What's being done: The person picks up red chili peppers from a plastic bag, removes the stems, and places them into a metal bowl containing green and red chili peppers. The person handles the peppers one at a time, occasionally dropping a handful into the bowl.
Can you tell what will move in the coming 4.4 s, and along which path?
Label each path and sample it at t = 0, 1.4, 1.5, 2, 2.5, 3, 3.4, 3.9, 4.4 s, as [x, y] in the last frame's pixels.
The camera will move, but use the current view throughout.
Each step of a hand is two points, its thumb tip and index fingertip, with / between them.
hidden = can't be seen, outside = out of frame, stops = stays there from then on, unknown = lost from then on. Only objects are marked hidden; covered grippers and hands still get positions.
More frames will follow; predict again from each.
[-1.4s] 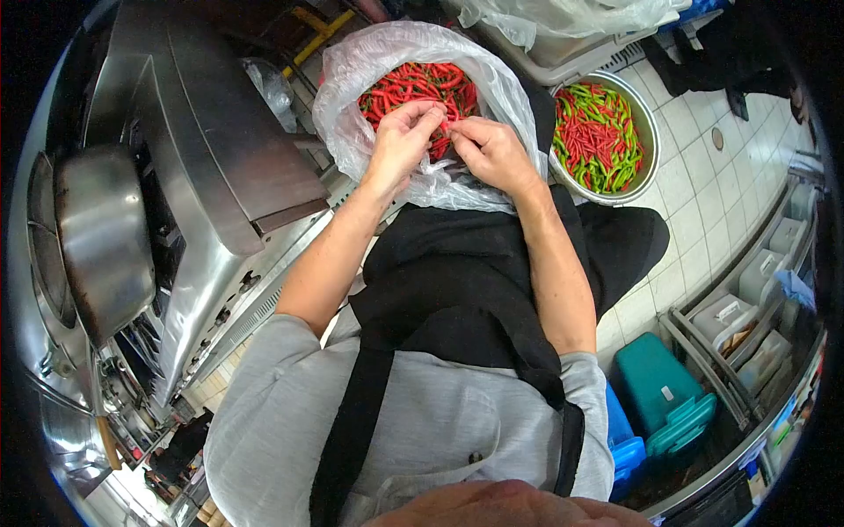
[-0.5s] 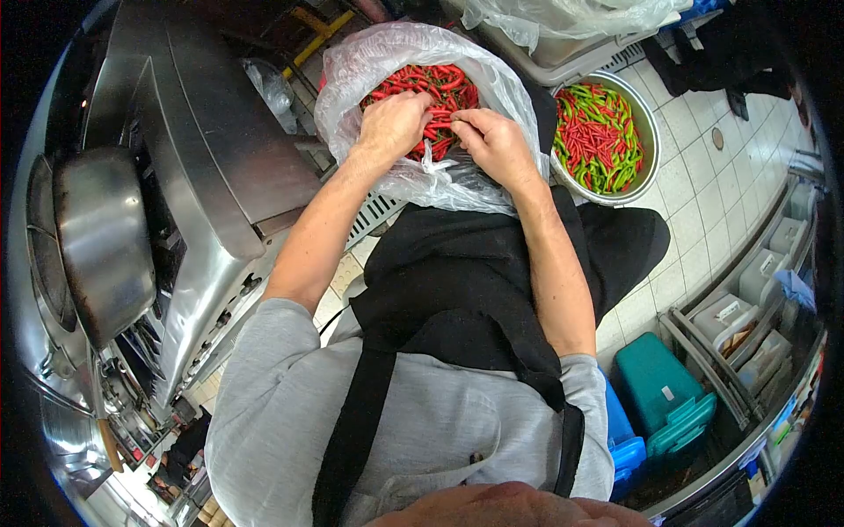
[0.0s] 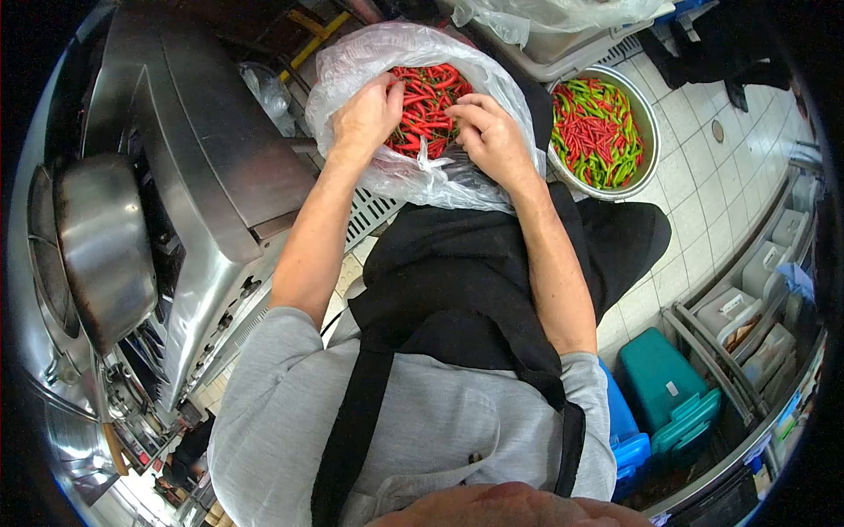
handful of red chili peppers: hidden hidden hidden [387, 93] [389, 83] [442, 100] [436, 102] [445, 105] [444, 118]
left hand: [401, 90]/[396, 86] [429, 115]/[414, 110] [422, 107]/[409, 100] [406, 98]/[388, 94] [403, 80]/[397, 88] [443, 87]/[450, 97] [435, 90]/[442, 100] [433, 90]/[445, 101] [447, 107]/[450, 120]
right hand: [466, 121]/[453, 113] [462, 118]/[459, 111] [462, 117]/[458, 110] [460, 117]/[458, 110] [457, 121]/[456, 113] [454, 121]/[453, 114] [457, 125]/[451, 114] [455, 122]/[448, 118] [457, 132]/[454, 131]

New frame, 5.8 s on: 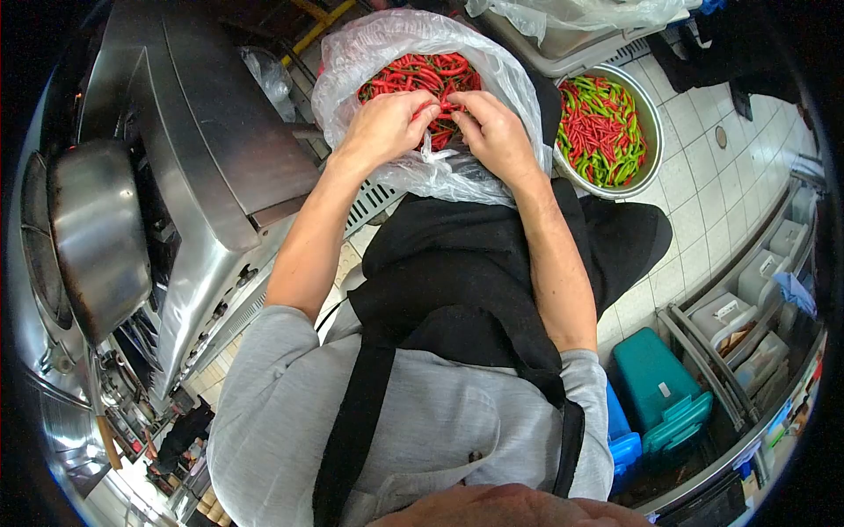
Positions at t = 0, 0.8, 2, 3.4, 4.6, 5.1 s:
handful of red chili peppers: [430, 109] [414, 93] [438, 111] [395, 83] [433, 97] [427, 93]
left hand: [436, 111]/[430, 102] [420, 85]/[427, 83] [440, 121]/[437, 106] [399, 68]/[414, 76] [462, 91]/[460, 88] [433, 72]/[441, 86]
right hand: [459, 115]/[456, 99] [467, 112]/[459, 102] [459, 115]/[462, 107] [467, 112]/[463, 108] [468, 108]/[465, 100] [463, 120]/[457, 118]

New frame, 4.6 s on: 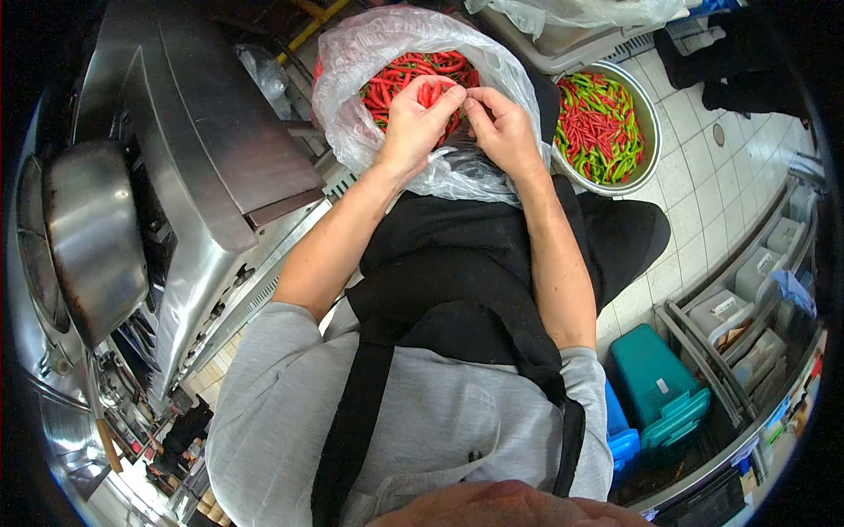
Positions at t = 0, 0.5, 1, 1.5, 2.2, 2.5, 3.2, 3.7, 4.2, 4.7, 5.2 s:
handful of red chili peppers: [431, 94] [424, 90] [435, 114] [427, 100] [428, 75] [428, 66] [412, 94] [424, 105] [415, 99] [422, 112] [427, 104]
left hand: [460, 88]/[459, 85] [431, 69]/[439, 83] [451, 120]/[447, 108] [437, 91]/[426, 86] [461, 68]/[446, 63] [448, 72]/[433, 69] [428, 83]/[428, 92] [439, 91]/[441, 98] [447, 94]/[441, 86] [435, 93]/[437, 102] [443, 104]/[439, 98]
right hand: [466, 105]/[463, 97] [461, 117]/[456, 115] [473, 103]/[473, 84] [455, 113]/[456, 104] [455, 113]/[450, 100] [453, 115]/[452, 109] [453, 111]/[458, 88] [455, 112]/[456, 100] [455, 109]/[452, 106] [452, 124]/[451, 121] [454, 121]/[450, 118]

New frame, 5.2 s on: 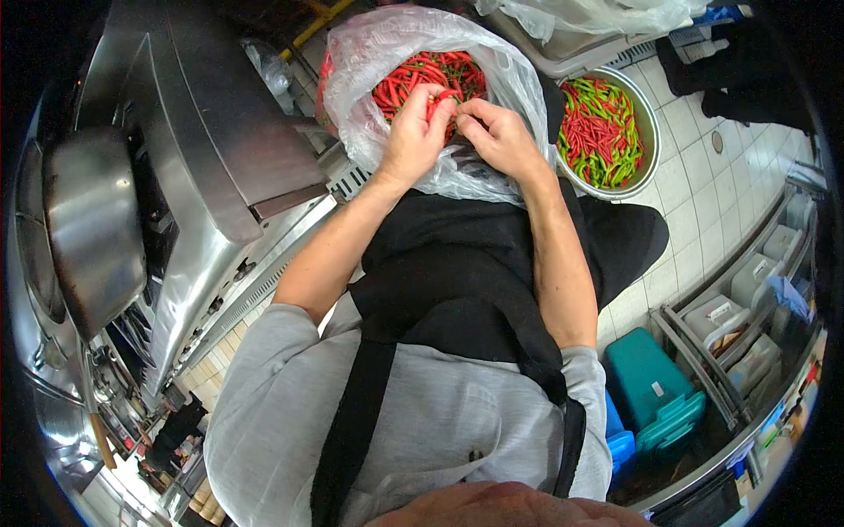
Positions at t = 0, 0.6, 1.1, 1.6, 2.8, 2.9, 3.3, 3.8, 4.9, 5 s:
handful of red chili peppers: [437, 103] [410, 93] [441, 92] [408, 80] [411, 69] [416, 77] [406, 90] [432, 99] [434, 95] [437, 113]
left hand: [452, 103]/[448, 97] [409, 72]/[419, 72] [454, 102]/[432, 96] [440, 82]/[435, 80] [420, 67]/[408, 67] [427, 83]/[418, 72] [413, 103]/[399, 92] [456, 91]/[457, 91] [447, 83]/[458, 91] [444, 81]/[455, 96]
right hand: [463, 121]/[458, 117] [467, 115]/[462, 108] [470, 110]/[468, 99] [464, 110]/[467, 97] [470, 113]/[462, 103] [470, 114]/[463, 104] [464, 114]/[465, 102] [464, 116]/[462, 108] stops

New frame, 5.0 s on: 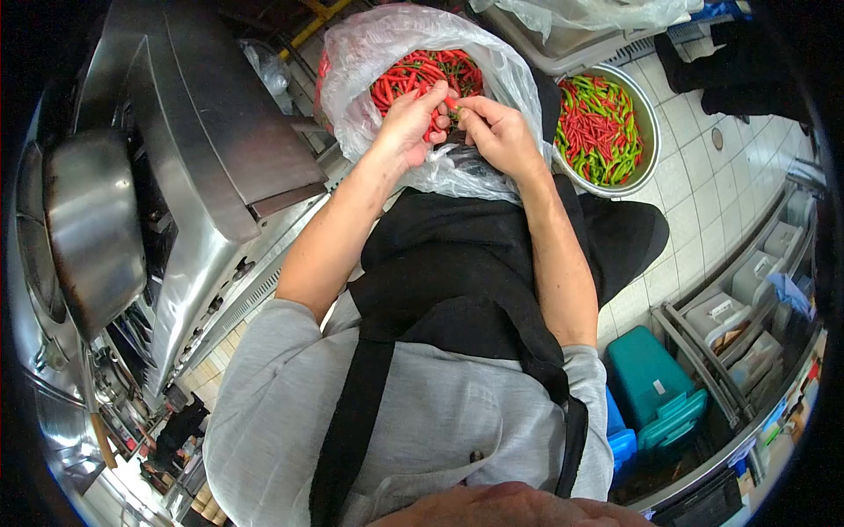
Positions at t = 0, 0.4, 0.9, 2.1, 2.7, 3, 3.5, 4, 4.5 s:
handful of red chili peppers: [434, 111] [387, 66] [418, 94] [408, 86] [433, 98] [433, 92] [402, 90] [411, 98] [426, 104]
left hand: [441, 79]/[452, 94] [398, 52]/[406, 58] [419, 112]/[433, 93] [415, 102]/[422, 88] [462, 96]/[452, 87] [448, 88]/[445, 79] [401, 65]/[409, 66] [418, 111]/[419, 95] [436, 95]/[431, 81]
right hand: [463, 114]/[456, 108] [468, 104]/[461, 93] [467, 103]/[468, 91] [471, 105]/[471, 99] [464, 107]/[462, 98] [464, 110]/[460, 105] [468, 114]/[460, 106] [474, 103]/[469, 86] [465, 104]/[469, 88]

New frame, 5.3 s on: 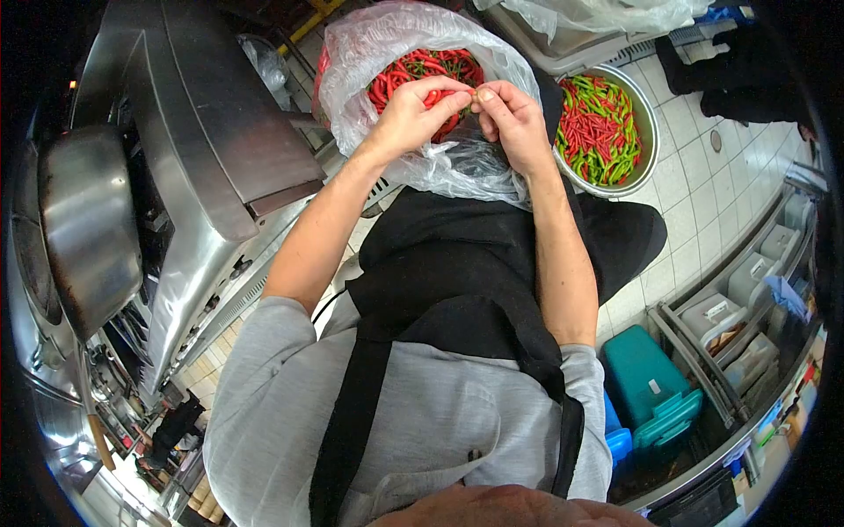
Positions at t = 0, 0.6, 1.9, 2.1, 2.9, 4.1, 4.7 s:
handful of red chili peppers: [439, 97] [436, 113] [643, 113] hidden hidden hidden hidden
left hand: [466, 98]/[466, 88] [453, 116]/[433, 109] [678, 122]/[655, 127] [714, 134]/[657, 96] [421, 68]/[411, 48] [426, 99]/[425, 80] [396, 85]/[402, 78]
right hand: [484, 92]/[473, 96] [481, 98]/[476, 84] [464, 120]/[467, 98] [471, 123]/[470, 101] [482, 100]/[475, 92] [447, 93]/[445, 83] [461, 89]/[458, 78]

